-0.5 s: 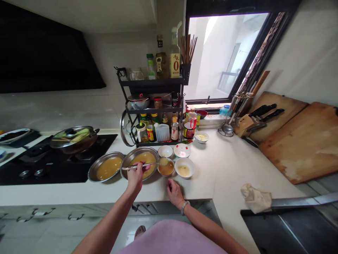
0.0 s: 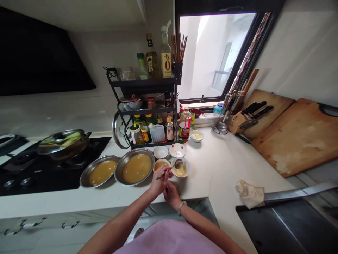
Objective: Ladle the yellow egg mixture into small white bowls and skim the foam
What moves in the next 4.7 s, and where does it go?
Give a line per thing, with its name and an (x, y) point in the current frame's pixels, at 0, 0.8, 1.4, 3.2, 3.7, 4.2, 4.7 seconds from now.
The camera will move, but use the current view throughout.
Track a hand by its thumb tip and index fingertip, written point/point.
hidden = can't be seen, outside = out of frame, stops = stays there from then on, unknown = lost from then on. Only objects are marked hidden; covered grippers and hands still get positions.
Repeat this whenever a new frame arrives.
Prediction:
small metal ladle: (171, 169) (128, 173) (123, 173) (138, 163) (124, 174) (130, 169) (158, 164)
left hand: (169, 170)/(172, 170) (127, 175)/(129, 175) (117, 172)/(120, 171) (132, 164)/(136, 163) (117, 173)/(121, 173) (124, 167)/(126, 166) (153, 161)/(155, 162)
right hand: (165, 188)/(161, 184) (165, 187)/(162, 183) (166, 185)/(163, 181) (185, 173)/(188, 169) stops

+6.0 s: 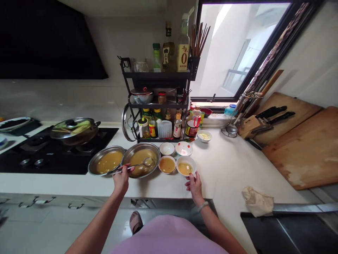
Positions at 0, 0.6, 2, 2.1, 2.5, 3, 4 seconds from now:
small metal ladle: (135, 166) (146, 161) (134, 167) (135, 166) (137, 163) (164, 161) (137, 165)
left hand: (128, 165)/(130, 165) (140, 158)/(141, 158) (130, 166)/(133, 166) (128, 165)/(131, 165) (131, 161)/(133, 161) (159, 156)/(161, 157) (136, 166)/(137, 166)

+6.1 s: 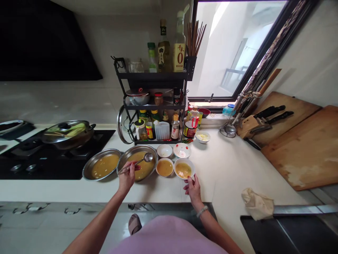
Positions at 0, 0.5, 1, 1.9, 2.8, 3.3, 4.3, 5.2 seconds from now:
small metal ladle: (138, 162) (135, 167) (133, 165) (171, 166) (132, 170) (130, 170) (171, 168) (132, 170)
left hand: (134, 163)/(137, 163) (128, 166)/(130, 165) (126, 164)/(128, 163) (168, 166)/(171, 166) (130, 172)/(133, 172) (123, 169)/(127, 169) (167, 168)/(170, 169) (130, 172)/(132, 172)

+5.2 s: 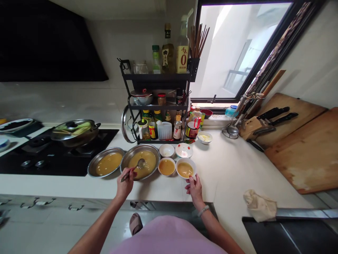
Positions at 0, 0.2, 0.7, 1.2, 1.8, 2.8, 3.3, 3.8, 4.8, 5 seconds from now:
small metal ladle: (135, 168) (132, 168) (132, 166) (134, 165) (165, 164) (134, 167) (132, 168) (138, 164) (174, 166) (158, 159)
left hand: (133, 170)/(135, 170) (130, 169)/(132, 168) (126, 165)/(128, 165) (128, 163)/(129, 163) (159, 160)/(161, 161) (130, 167)/(132, 167) (124, 167)/(128, 167) (132, 162)/(133, 163) (170, 172)/(174, 170) (154, 163)/(158, 162)

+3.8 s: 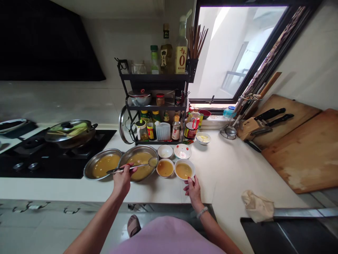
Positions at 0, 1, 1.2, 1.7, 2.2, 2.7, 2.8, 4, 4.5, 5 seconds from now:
small metal ladle: (136, 166) (173, 168) (156, 161) (129, 169) (138, 167) (148, 164) (151, 164) (129, 169) (130, 166) (148, 164)
left hand: (130, 164)/(130, 164) (169, 174)/(173, 171) (153, 165)/(156, 164) (126, 170)/(128, 170) unknown

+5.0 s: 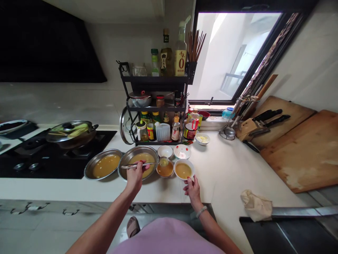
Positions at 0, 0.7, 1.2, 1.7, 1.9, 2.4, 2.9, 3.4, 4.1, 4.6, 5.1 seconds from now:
small metal ladle: (148, 164) (169, 169) (131, 167) (131, 168) (132, 166) (141, 162) (169, 165) (145, 160) (130, 170) (131, 167) (152, 163)
left hand: (142, 160)/(143, 161) (164, 172)/(168, 170) (129, 168)/(131, 167) (124, 167)/(126, 167) (125, 165)/(126, 165) (136, 159)/(136, 160) (166, 164)/(168, 165) (140, 161)/(143, 161) (124, 169)/(127, 168) (124, 166)/(126, 166) (145, 159)/(146, 160)

